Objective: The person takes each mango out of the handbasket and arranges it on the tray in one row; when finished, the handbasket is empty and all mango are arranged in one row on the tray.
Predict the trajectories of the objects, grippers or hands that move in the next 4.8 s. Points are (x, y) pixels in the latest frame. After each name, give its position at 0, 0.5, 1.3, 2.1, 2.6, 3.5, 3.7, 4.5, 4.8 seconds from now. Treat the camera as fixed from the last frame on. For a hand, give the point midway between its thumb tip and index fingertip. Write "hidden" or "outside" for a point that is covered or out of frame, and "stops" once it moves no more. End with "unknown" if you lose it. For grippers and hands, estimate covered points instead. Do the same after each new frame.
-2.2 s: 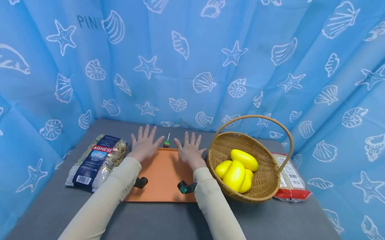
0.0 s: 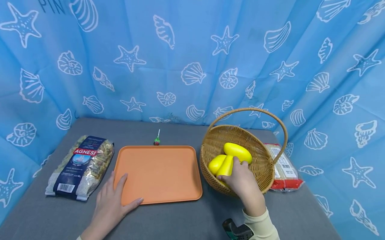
yellow mango: (227, 168) (226, 168) (226, 167) (228, 163) (230, 160) (210, 157) (199, 157) (164, 159) (152, 161)
left hand: (139, 186) (138, 186) (138, 187) (137, 186) (136, 186) (130, 187) stops
right hand: (232, 168) (232, 169) (232, 168) (233, 163) (234, 160) (213, 157) (201, 157) (167, 157) (155, 158)

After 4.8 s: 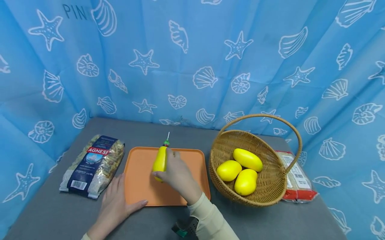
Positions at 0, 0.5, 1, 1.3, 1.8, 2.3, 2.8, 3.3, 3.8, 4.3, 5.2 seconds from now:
yellow mango: (161, 163) (145, 159) (140, 157) stops
right hand: (164, 160) (147, 157) (144, 156) (142, 155) (142, 156) (142, 157) (142, 155) (148, 154) (174, 164) (224, 161) (249, 179)

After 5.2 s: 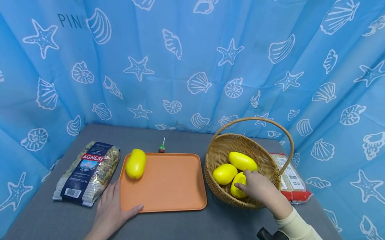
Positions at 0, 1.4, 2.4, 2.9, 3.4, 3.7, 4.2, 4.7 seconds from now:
yellow mango: (240, 185) (241, 184) (245, 183) (245, 167) (233, 166) (223, 165) (201, 167) (179, 173)
right hand: (244, 181) (241, 185) (246, 184) (247, 170) (236, 169) (227, 167) (206, 170) (183, 175)

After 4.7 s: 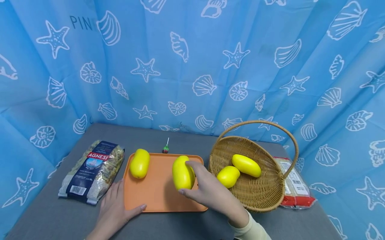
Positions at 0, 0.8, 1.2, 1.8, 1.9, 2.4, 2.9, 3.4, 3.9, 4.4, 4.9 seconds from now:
yellow mango: (183, 174) (162, 169) (161, 167) (159, 165) (159, 165) (159, 165) (159, 165) stops
right hand: (187, 175) (166, 170) (165, 168) (163, 166) (163, 166) (163, 166) (163, 166) (163, 165) (166, 166) (180, 168) (214, 167)

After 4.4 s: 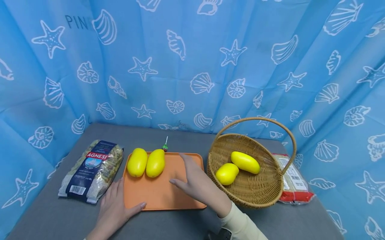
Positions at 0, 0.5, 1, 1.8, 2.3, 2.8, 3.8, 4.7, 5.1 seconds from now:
right hand: (179, 166) (212, 165) (233, 163) (231, 171) (228, 168) (231, 169) stops

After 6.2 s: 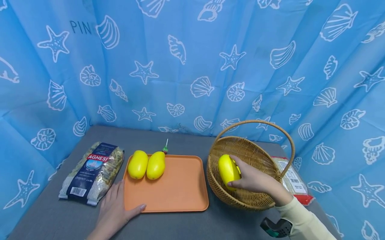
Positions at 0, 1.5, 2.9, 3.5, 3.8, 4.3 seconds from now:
yellow mango: (229, 172) (212, 166) (180, 167) (177, 170) (175, 168) (174, 167)
right hand: (232, 169) (215, 164) (183, 165) (182, 168) (179, 166) (178, 164)

